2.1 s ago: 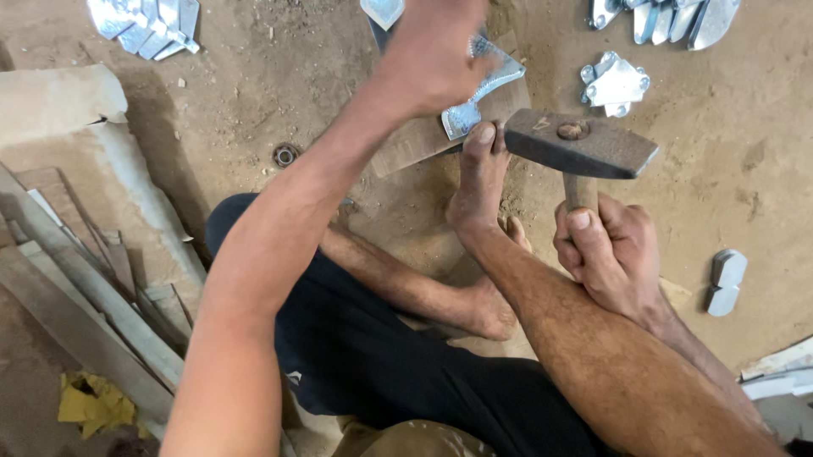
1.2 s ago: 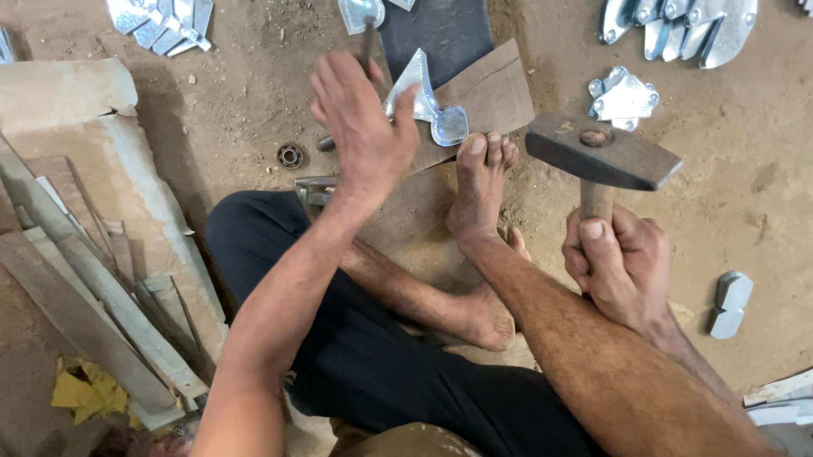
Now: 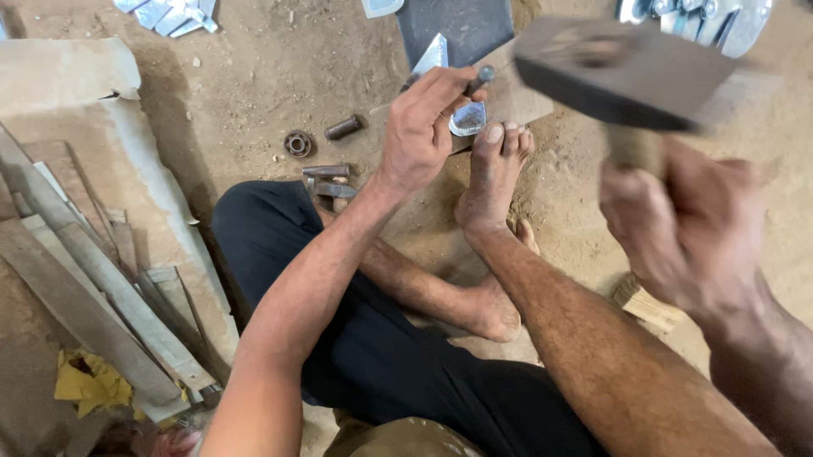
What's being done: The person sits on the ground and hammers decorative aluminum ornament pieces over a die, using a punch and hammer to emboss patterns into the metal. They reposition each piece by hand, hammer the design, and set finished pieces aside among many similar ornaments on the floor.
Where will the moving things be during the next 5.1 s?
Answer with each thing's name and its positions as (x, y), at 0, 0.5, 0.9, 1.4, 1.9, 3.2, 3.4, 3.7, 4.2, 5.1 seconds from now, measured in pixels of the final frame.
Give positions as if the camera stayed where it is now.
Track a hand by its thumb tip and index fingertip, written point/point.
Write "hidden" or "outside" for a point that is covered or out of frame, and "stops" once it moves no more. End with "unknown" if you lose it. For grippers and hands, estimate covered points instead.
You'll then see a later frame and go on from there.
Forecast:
wooden-handled hammer: (633, 129) (555, 100) (603, 107) (561, 108) (650, 146) (607, 130) (596, 173) (596, 172) (594, 170) (642, 131)
thin pointed steel punch: (475, 84) (474, 86) (476, 84) (475, 83) (479, 82) (463, 61) (466, 60) (479, 74) (495, 88) (499, 90)
left hand: (451, 95)/(474, 70) (453, 97)/(479, 69) (453, 98)/(476, 73) (448, 97)/(477, 70) (449, 98)/(480, 71) (462, 79)/(477, 66) (469, 86)/(480, 70) (468, 91)/(491, 74) (468, 91)/(495, 72) (461, 103)/(493, 76)
right hand: (625, 175)/(614, 195) (583, 154)/(597, 189) (600, 156)/(611, 197) (579, 155)/(588, 178) (611, 164)/(602, 169) (597, 175)/(595, 202) (594, 208)/(584, 236) (590, 202)/(586, 231) (591, 201)/(589, 227) (622, 165)/(617, 199)

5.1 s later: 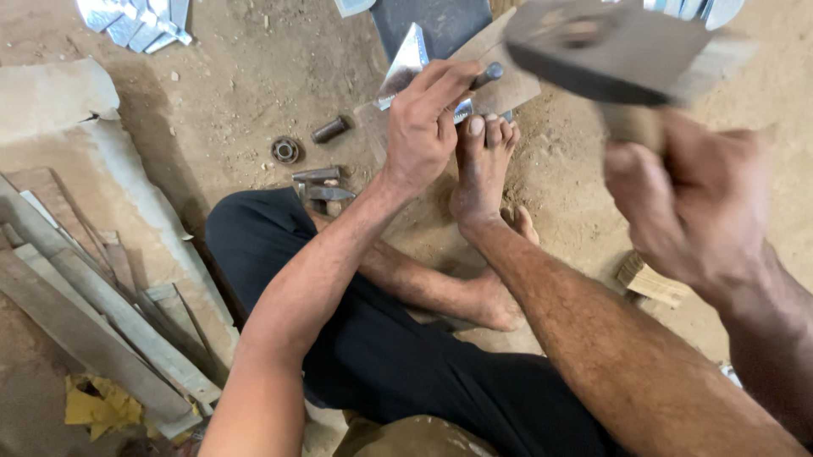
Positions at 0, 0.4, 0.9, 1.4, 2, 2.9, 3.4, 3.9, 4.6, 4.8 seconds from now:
wooden-handled hammer: (629, 109) (632, 114) (666, 136) (647, 126) (644, 149) (611, 147) (557, 204) stops
thin pointed steel punch: (484, 79) (485, 83) (486, 84) (488, 86) (491, 93) (452, 59) (355, 76) (331, 28) (299, 104) (458, 104)
flared aluminum ornament with spade tip: (408, 61) (408, 61) (408, 61) (408, 61) (408, 61) (408, 61) (408, 61) (408, 61) outside (459, 8)
brown rectangular backing sheet: (480, 74) (480, 74) (480, 74) (480, 74) (480, 74) (480, 74) (480, 74) (439, 13) (425, 24) (425, 24)
left hand: (446, 95)/(476, 64) (447, 97)/(475, 71) (447, 99)/(478, 73) (450, 103)/(481, 77) (452, 108)/(481, 84) (455, 74)/(469, 53) (418, 139)/(352, 90) (407, 90)/outside (314, 150)/(290, 110) (435, 142)/(428, 108)
right hand: (612, 145)/(611, 180) (601, 146)/(611, 177) (618, 148)/(622, 181) (623, 162)/(622, 190) (611, 170)/(614, 196) (601, 163)/(585, 195) (536, 94)/(564, 35) outside (432, 45)/outside (449, 62)/(469, 3)

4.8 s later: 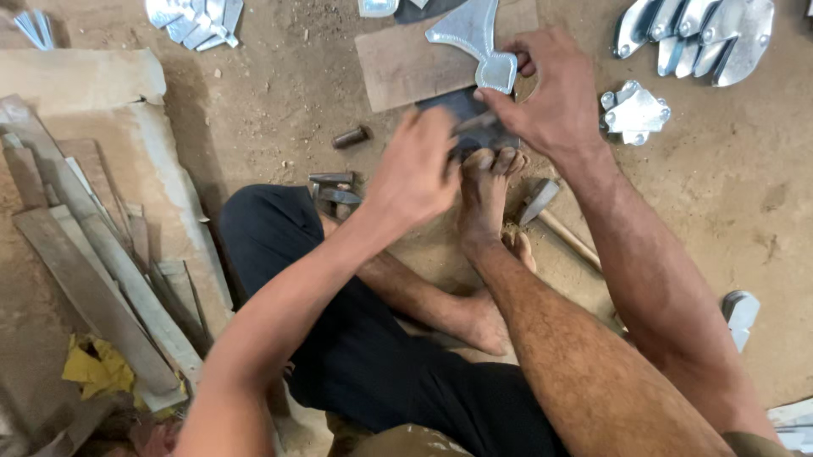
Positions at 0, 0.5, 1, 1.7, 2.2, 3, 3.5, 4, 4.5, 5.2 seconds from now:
thin pointed steel punch: (467, 126) (370, 144) (340, 155) stops
flared aluminum ornament with spade tip: (478, 41) (462, 85) (460, 95) (465, 87) (465, 83) (462, 91) stops
short thick steel punch: (351, 137) (351, 137) (351, 137) (351, 137) (351, 137) (351, 137) (351, 137) (367, 142) (470, 100) (464, 106)
left hand: (448, 161)/(444, 129) (381, 167)/(354, 132) (457, 107)/(457, 90) (452, 105)/(456, 90) (451, 110)/(457, 94) (454, 115)/(456, 99) (434, 114)/(435, 100) (355, 118)/(355, 102) (477, 103)/(499, 62) (472, 108)/(493, 75)
right hand: (468, 89)/(492, 38) (452, 138)/(482, 93) (454, 106)/(459, 87) (466, 103)/(467, 89) (469, 101)/(467, 91) (460, 106)/(459, 93) (460, 107)/(464, 93) (462, 107)/(465, 93) (470, 106)/(477, 100) (473, 116)/(476, 95)

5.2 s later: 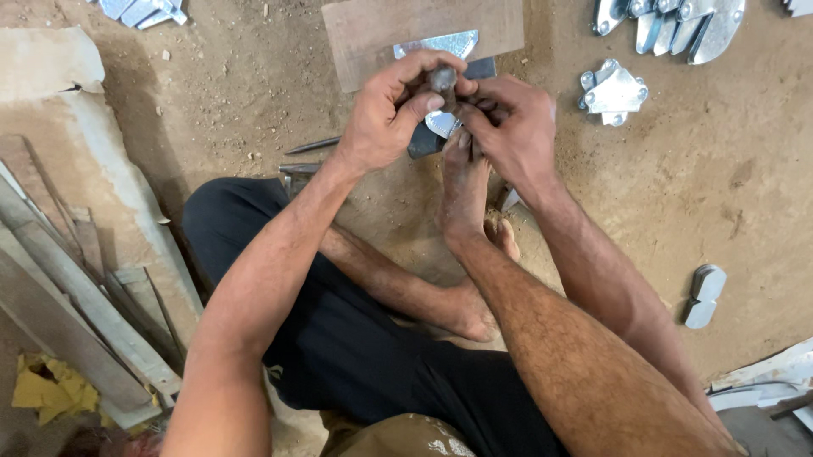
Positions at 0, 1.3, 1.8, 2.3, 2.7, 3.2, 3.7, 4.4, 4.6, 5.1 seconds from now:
wooden-handled hammer: (513, 201) (664, 213) (538, 165) (499, 151) (501, 190) (508, 143) (520, 191) (522, 156) (501, 162) (573, 228)
flared aluminum ornament with spade tip: (438, 76) (445, 59) stops
short thick steel punch: (445, 89) (450, 109) (443, 107) (431, 109) (445, 104) (445, 115) (449, 112) (445, 111) (434, 114) (444, 102)
left hand: (451, 90)/(473, 54) (440, 104)/(454, 27) (442, 104)/(451, 28) (436, 105)/(457, 34) (432, 103)/(451, 19) (439, 110)/(458, 37) (439, 107)/(456, 31) (433, 105)/(452, 26) (430, 108)/(461, 36) (440, 101)/(454, 19)
right hand: (453, 98)/(455, 76) (602, 200)/(580, 204) (536, 183)/(533, 184) (524, 194)/(528, 205) (505, 208)/(517, 200) (518, 191)/(531, 206) (507, 214)/(525, 211) (530, 198)/(536, 210) (524, 213)/(530, 209) (537, 212)/(535, 202)

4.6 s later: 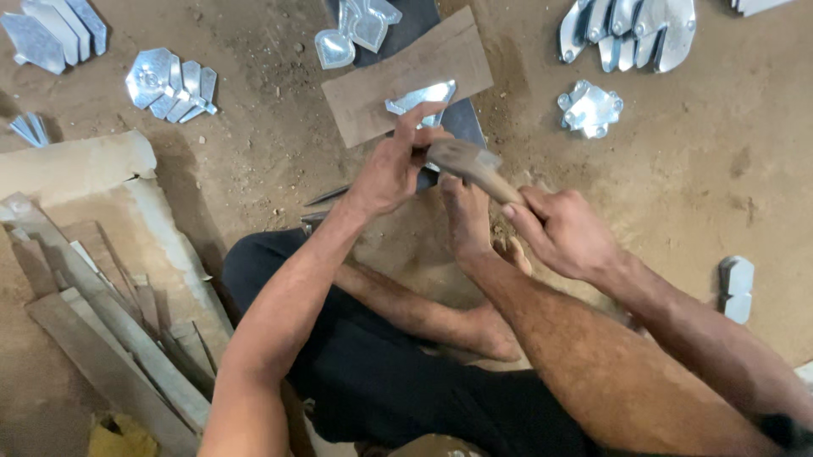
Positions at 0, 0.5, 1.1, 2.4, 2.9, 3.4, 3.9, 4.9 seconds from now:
wooden-handled hammer: (495, 187) (572, 237) (584, 215) (543, 226) stops
flared aluminum ornament with spade tip: (428, 104) (428, 104) (428, 104) (440, 113) (409, 91) (424, 108) (426, 128) (426, 132)
left hand: (425, 150)/(441, 88) (432, 143)/(432, 75) (431, 145)/(436, 84) (432, 109)/(428, 94) (401, 94)/(396, 85) (413, 113)/(406, 106) (418, 135)/(412, 133) (418, 143)/(413, 139)
right hand: (525, 230)/(531, 226) (536, 227)/(534, 219) (537, 220)/(541, 222) (436, 112)/(431, 87) (411, 92)/(410, 73) (434, 114)/(435, 96) (437, 133)/(442, 120) (434, 137)/(438, 125)

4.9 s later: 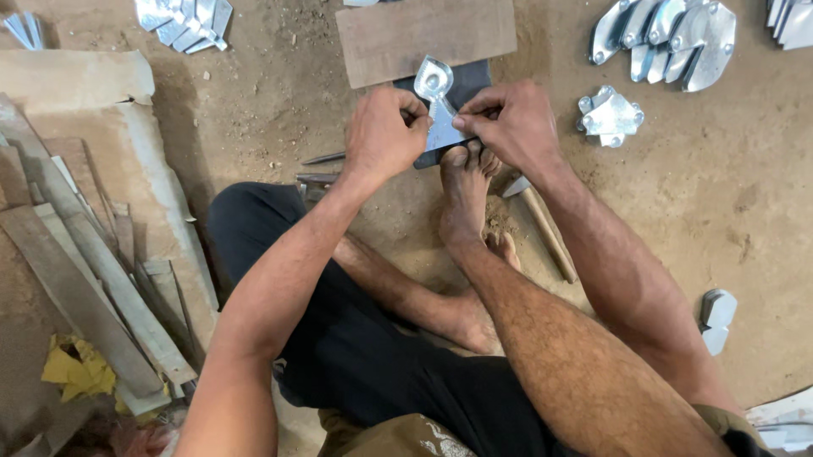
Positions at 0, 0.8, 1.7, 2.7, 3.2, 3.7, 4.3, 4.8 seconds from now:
short thick steel punch: hidden hidden hidden (373, 338) (361, 163) hidden hidden hidden
left hand: (430, 119)/(426, 115) (427, 121)/(424, 118) outside/(725, 444) (505, 364)/(575, 274) (380, 174)/(368, 139) (430, 120)/(424, 116) stops
right hand: (447, 115)/(454, 104) (449, 119)/(456, 108) (457, 125)/(466, 116) (461, 125)/(470, 118) (452, 122)/(459, 113) stops

